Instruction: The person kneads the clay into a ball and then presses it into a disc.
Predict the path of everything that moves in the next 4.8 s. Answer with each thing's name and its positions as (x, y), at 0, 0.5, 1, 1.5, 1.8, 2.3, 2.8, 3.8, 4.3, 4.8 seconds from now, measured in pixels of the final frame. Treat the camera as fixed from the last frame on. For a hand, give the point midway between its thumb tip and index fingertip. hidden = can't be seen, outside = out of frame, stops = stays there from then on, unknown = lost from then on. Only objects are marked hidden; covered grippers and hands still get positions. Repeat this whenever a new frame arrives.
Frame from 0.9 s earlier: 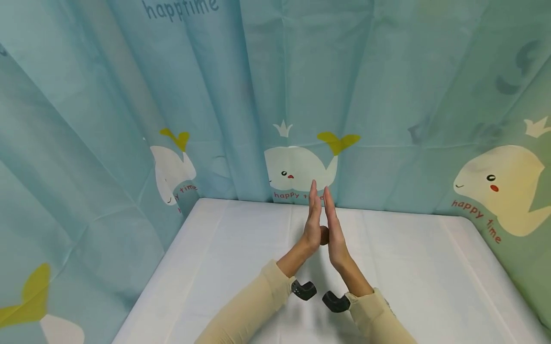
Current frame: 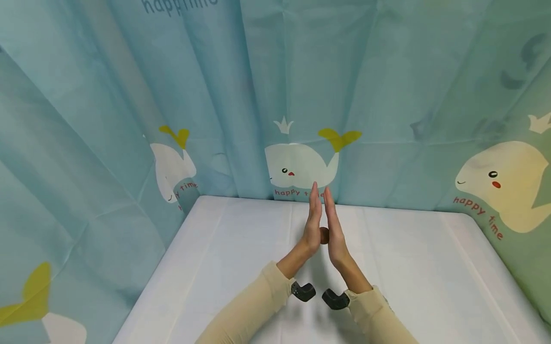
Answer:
left hand: (317, 191) (319, 198) (320, 202) (318, 198) (316, 196) (317, 194) (312, 188) (318, 193) (323, 201) (315, 189)
right hand: (330, 198) (336, 196) (330, 197) (332, 199) (333, 198) (336, 194) (329, 201) (330, 201) (341, 192) (333, 200)

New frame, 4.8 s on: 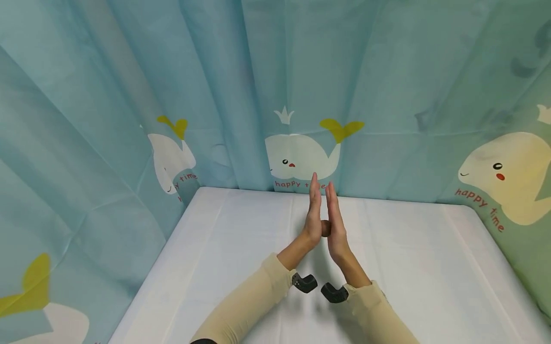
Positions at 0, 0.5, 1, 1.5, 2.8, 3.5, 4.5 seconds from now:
left hand: (316, 182) (322, 187) (325, 194) (315, 185) stops

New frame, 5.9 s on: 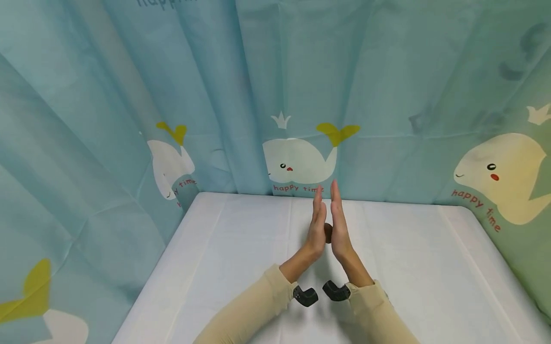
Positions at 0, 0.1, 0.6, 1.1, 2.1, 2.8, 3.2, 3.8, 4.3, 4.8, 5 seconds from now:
left hand: (321, 193) (322, 193) (313, 186) (319, 195) (322, 198) (319, 198) (319, 200) (325, 207) (319, 198) (319, 205) (318, 203)
right hand: (335, 191) (337, 190) (329, 197) (336, 192) (335, 195) (331, 200) (338, 200) (340, 195) (335, 204) (329, 194) (332, 196)

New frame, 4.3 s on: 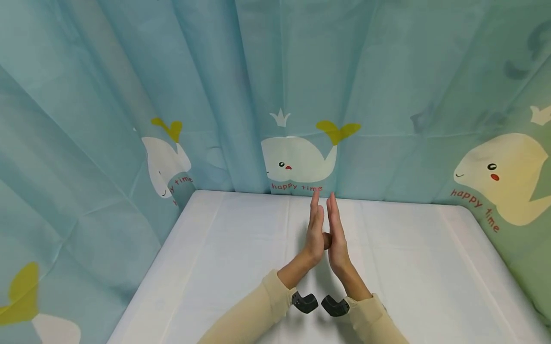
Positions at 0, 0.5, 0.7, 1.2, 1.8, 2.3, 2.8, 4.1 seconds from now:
right hand: (335, 204) (330, 194) (332, 196) (330, 206) (333, 200) (333, 204) stops

